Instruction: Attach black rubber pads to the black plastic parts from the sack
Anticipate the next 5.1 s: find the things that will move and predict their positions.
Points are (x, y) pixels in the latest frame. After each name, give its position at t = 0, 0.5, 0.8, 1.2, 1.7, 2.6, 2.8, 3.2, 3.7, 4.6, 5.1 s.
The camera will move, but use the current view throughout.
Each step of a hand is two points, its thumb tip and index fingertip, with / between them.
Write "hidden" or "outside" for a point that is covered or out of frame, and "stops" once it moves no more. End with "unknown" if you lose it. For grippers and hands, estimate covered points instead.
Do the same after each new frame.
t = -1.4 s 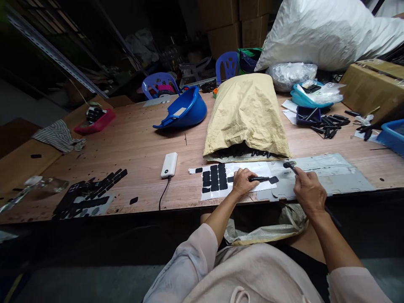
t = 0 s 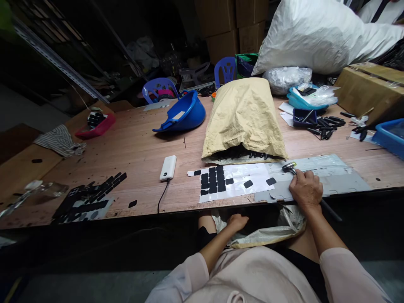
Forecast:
small hammer: (297, 175) (296, 175) (297, 175) (297, 175) (277, 184) (272, 190) (290, 181) (298, 174) stops
right hand: (295, 177)/(296, 171) (294, 178)/(296, 171) (294, 177)/(296, 172) (295, 177)/(297, 174) (276, 185)/(272, 178) (273, 191)/(268, 181) (287, 182)/(285, 173) (298, 173)/(296, 169) stops

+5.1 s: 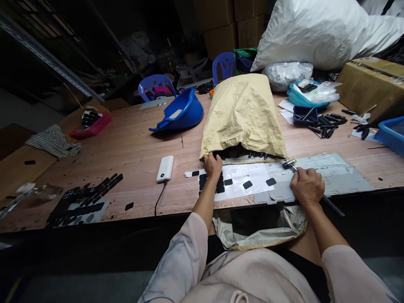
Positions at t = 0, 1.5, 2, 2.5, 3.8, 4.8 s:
small hammer: (297, 172) (273, 192) (271, 192) (286, 185) (305, 171) (301, 169)
left hand: (217, 156)/(216, 154) (258, 188)/(258, 183) (259, 188)/(259, 183) (258, 188)/(258, 184) (262, 191)/(262, 187) (251, 220)/(249, 227)
right hand: (296, 174)/(297, 170) (274, 192)/(269, 186) (271, 194)/(264, 183) (287, 187)/(282, 176) (303, 172)/(304, 168) (300, 172)/(300, 168)

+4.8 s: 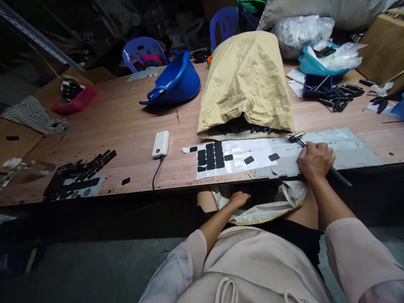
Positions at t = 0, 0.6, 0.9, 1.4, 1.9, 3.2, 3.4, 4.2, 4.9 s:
small hammer: (305, 146) (303, 146) (302, 145) (304, 146) (303, 147) (276, 175) (274, 175) (303, 161) (309, 143)
right hand: (304, 148)/(304, 145) (302, 151)/(303, 146) (302, 149)/(302, 146) (304, 150)/(304, 146) (303, 152)/(304, 145) (276, 180)/(274, 176) (272, 180)/(271, 173) (300, 164)/(300, 158) (309, 145)/(310, 142)

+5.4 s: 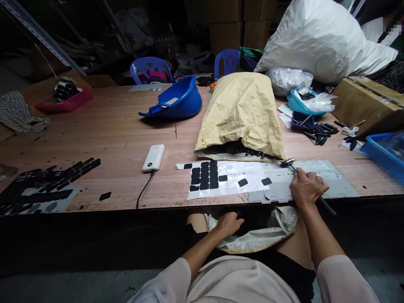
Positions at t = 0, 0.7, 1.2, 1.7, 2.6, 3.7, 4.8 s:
small hammer: (295, 170) (295, 171) (295, 171) (297, 174) (269, 196) (306, 177) (300, 173)
left hand: (242, 222)/(242, 222) (253, 206)/(253, 208) (237, 154)/(235, 153) (254, 186)/(255, 181) stops
right hand: (297, 172)/(297, 170) (295, 175)/(296, 170) (296, 175)/(296, 171) (298, 177)/(300, 174) (272, 209)/(267, 194) (307, 182)/(307, 178) (303, 178)/(303, 174)

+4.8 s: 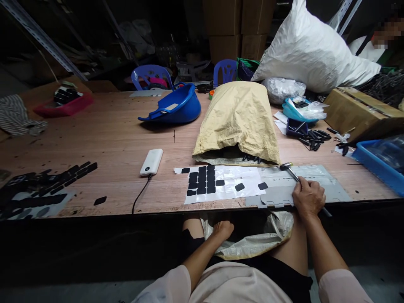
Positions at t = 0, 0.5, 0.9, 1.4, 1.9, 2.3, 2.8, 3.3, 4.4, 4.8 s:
small hammer: (295, 178) (296, 177) (296, 177) (298, 179) (299, 182) (262, 203) (266, 197) (294, 185) (294, 175) (293, 175)
right hand: (299, 182)/(299, 178) (299, 182)/(299, 178) (299, 181)/(299, 178) (299, 182)/(300, 179) (300, 187)/(300, 187) (266, 212)/(261, 199) (270, 209)/(265, 195) (296, 191)/(295, 184) (295, 178)/(294, 173) (294, 178)/(295, 173)

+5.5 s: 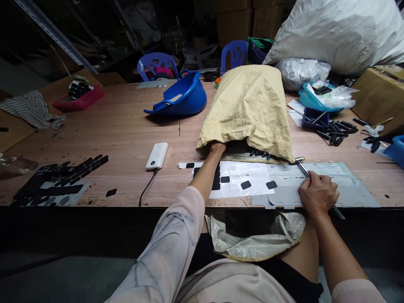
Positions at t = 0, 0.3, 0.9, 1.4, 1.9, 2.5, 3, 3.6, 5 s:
small hammer: (306, 173) (306, 173) (306, 173) (306, 173) (306, 173) (308, 183) (271, 200) (271, 200) (306, 180)
black plastic part: hidden hidden hidden hidden (238, 161) (253, 186) (252, 187) (252, 186) hidden
handful of black plastic parts: hidden hidden (238, 150) (235, 159) (229, 159) stops
right hand: (309, 178)/(309, 172) (308, 179)/(309, 173) (308, 177)/(308, 172) (308, 178)/(308, 172) (307, 178)/(309, 173) (307, 189)/(306, 187) (275, 209)/(270, 198) (277, 209)/(272, 195) (308, 183)/(309, 180)

